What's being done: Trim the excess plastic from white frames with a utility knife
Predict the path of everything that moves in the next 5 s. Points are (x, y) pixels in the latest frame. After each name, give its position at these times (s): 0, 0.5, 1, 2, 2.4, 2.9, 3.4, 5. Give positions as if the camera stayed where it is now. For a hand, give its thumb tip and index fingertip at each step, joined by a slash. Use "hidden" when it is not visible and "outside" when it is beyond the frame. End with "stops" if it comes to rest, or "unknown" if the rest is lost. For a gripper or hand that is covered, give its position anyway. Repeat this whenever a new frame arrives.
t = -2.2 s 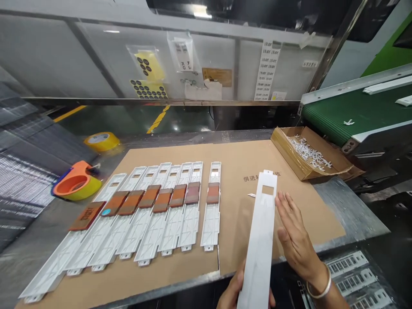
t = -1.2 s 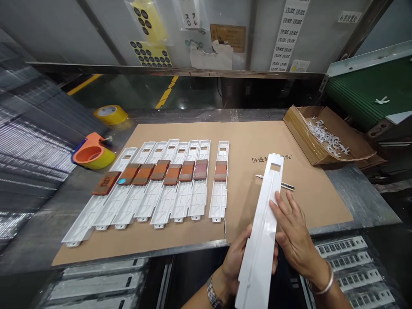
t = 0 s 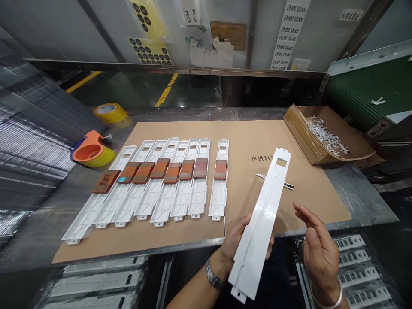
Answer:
solid white plastic panel with square hole: (263, 223) (261, 221) (263, 224) (250, 202) (240, 203) (233, 210) (232, 211) (249, 200)
left hand: (253, 211)/(273, 231) (250, 211)/(270, 234) (253, 212)/(273, 230) (238, 198)/(233, 182) (232, 198)/(232, 182) (221, 199)/(226, 181) (224, 204)/(234, 185) (249, 215)/(252, 200)
right hand: (306, 229)/(300, 210) (283, 253)/(272, 240) (306, 219)/(305, 203) (303, 240)/(304, 222) unknown

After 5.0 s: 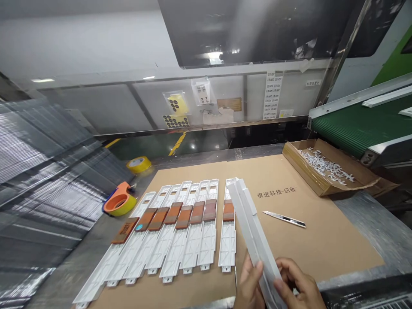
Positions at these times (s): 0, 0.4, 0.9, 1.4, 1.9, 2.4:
solid white plastic panel with square hole: (257, 243) (268, 247) (271, 260) (268, 257) (262, 260) (266, 261)
left hand: (257, 260)/(259, 242) (270, 276)/(266, 245) (272, 269)/(268, 239) (265, 251)/(262, 241) (245, 225)/(248, 248) (243, 228)/(246, 234)
right hand: (276, 274)/(270, 268) (282, 262)/(266, 266) (277, 260)/(265, 272) (277, 266)/(263, 276) (279, 277)/(263, 286) (281, 277)/(266, 290)

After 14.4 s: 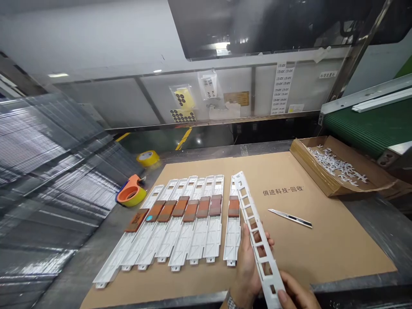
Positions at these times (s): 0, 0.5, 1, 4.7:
white plastic frame with ladder-like openings: (257, 238) (255, 237) (257, 247) (267, 251)
left hand: (248, 222)/(262, 230) (249, 231)/(262, 231) (248, 225)/(260, 227) (262, 235)/(258, 222)

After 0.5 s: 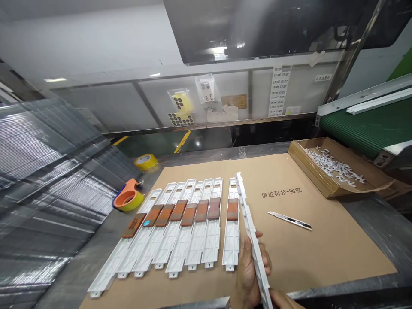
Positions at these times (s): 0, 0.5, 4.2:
white plastic frame with ladder-like openings: (254, 240) (256, 251) (266, 255)
left hand: (247, 234)/(261, 235) (246, 229)/(258, 230) (260, 238)/(257, 225)

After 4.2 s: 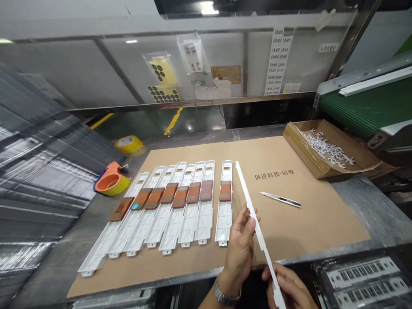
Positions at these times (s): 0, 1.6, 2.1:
left hand: (253, 217)/(250, 206) (255, 216)/(253, 212) (258, 220)/(256, 214)

